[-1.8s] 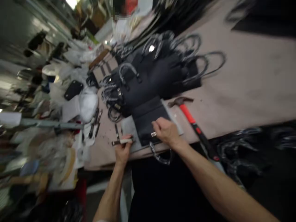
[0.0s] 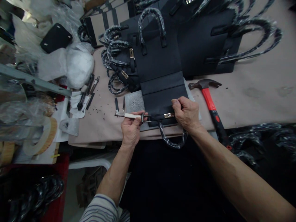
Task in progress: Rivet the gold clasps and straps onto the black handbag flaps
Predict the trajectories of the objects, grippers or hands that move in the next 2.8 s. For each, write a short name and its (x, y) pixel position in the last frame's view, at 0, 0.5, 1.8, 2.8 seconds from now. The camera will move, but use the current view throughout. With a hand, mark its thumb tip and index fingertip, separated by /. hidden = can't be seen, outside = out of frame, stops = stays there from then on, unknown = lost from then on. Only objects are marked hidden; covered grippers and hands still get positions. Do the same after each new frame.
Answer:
left hand: (141, 117)/(138, 115) (127, 118)/(131, 117) (135, 119)/(135, 119) (140, 118)/(139, 115)

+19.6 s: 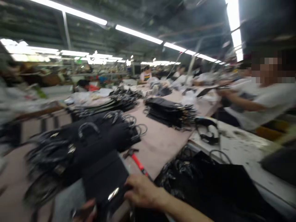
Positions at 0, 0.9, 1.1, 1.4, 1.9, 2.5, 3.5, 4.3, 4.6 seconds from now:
left hand: (108, 185)/(107, 178) outside/(84, 221) outside/(87, 218) (88, 221)/(88, 216) outside/(87, 219) outside/(86, 219) outside/(86, 218) (89, 220)/(90, 216) (89, 220)/(90, 215)
right hand: (126, 196)/(122, 191) (113, 200)/(111, 195) (112, 200)/(110, 195) (113, 200)/(111, 195) (116, 200)/(110, 198) outside stops

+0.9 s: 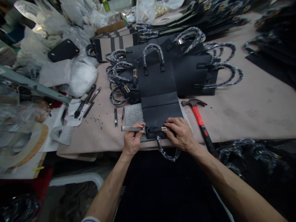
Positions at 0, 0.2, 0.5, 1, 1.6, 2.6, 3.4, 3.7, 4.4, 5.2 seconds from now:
metal punch tool: (133, 129) (136, 130) (136, 129) (136, 130) (136, 130) (136, 130) (139, 130) (138, 129) (143, 128) (150, 126)
left hand: (143, 130)/(143, 128) (146, 131)/(146, 129) (146, 131)/(146, 128) (145, 131)/(145, 129) (145, 131)/(145, 129) (145, 131)/(145, 128) (147, 131)/(148, 128) (147, 130)/(147, 128) (150, 130)/(150, 128) (151, 131)/(153, 127)
right hand: (165, 130)/(164, 126) (165, 130)/(163, 125) (165, 130)/(163, 125) (168, 131)/(163, 127) (157, 142)/(152, 136) (156, 140)/(151, 136) (157, 141)/(151, 135) (157, 141)/(151, 136) (166, 139)/(160, 133) (199, 128)/(199, 125)

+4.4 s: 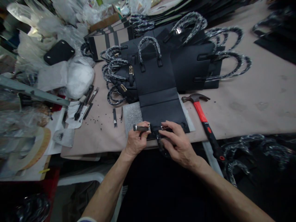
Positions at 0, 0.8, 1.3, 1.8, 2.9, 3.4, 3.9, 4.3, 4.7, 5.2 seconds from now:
metal punch tool: (142, 128) (148, 126) (150, 125) (151, 125) (148, 128) (147, 129) (139, 125) (135, 127) (132, 123) (139, 119)
red and black claw hammer: (203, 121) (206, 121) (246, 105) hidden (219, 115) (221, 120) stops
left hand: (148, 130)/(149, 128) (149, 131)/(152, 127) (150, 132)/(152, 130) (150, 132)/(153, 132) (150, 132)/(152, 128) (150, 131)/(152, 127) (146, 129)/(148, 126) (145, 130)/(146, 128) (141, 129)/(143, 126) (151, 123)/(152, 120)
right hand: (165, 139)/(158, 133) (201, 125)/(201, 122) (221, 122)/(220, 129) unknown

